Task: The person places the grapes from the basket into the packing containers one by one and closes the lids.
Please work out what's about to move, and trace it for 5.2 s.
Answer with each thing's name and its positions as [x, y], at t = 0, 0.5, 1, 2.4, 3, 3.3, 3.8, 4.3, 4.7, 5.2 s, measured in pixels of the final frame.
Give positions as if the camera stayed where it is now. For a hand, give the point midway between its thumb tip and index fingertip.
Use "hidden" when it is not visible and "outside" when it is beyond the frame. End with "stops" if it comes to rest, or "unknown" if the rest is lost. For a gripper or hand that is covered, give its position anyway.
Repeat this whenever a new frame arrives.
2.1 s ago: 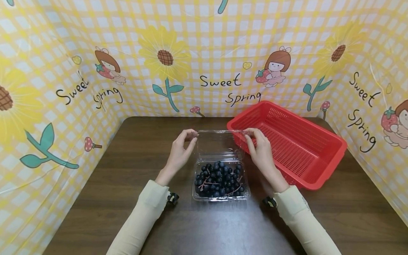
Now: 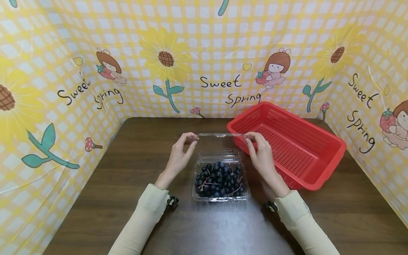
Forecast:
right hand: [238, 137] [238, 138] [238, 140] [239, 142] [240, 143] [240, 143] [240, 144] [240, 145] stops

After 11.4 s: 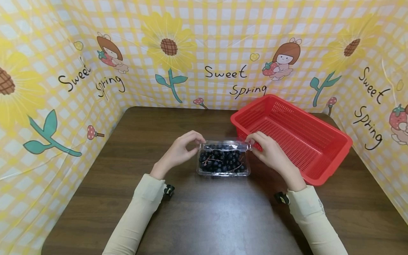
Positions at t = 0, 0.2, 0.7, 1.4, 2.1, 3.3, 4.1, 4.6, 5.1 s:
left hand: [195, 145] [195, 146] [197, 148] [199, 151] [198, 151] [199, 155] [199, 157] [200, 159] [201, 160]
right hand: [241, 145] [241, 145] [241, 146] [237, 154] [237, 156] [234, 157] [234, 160] stops

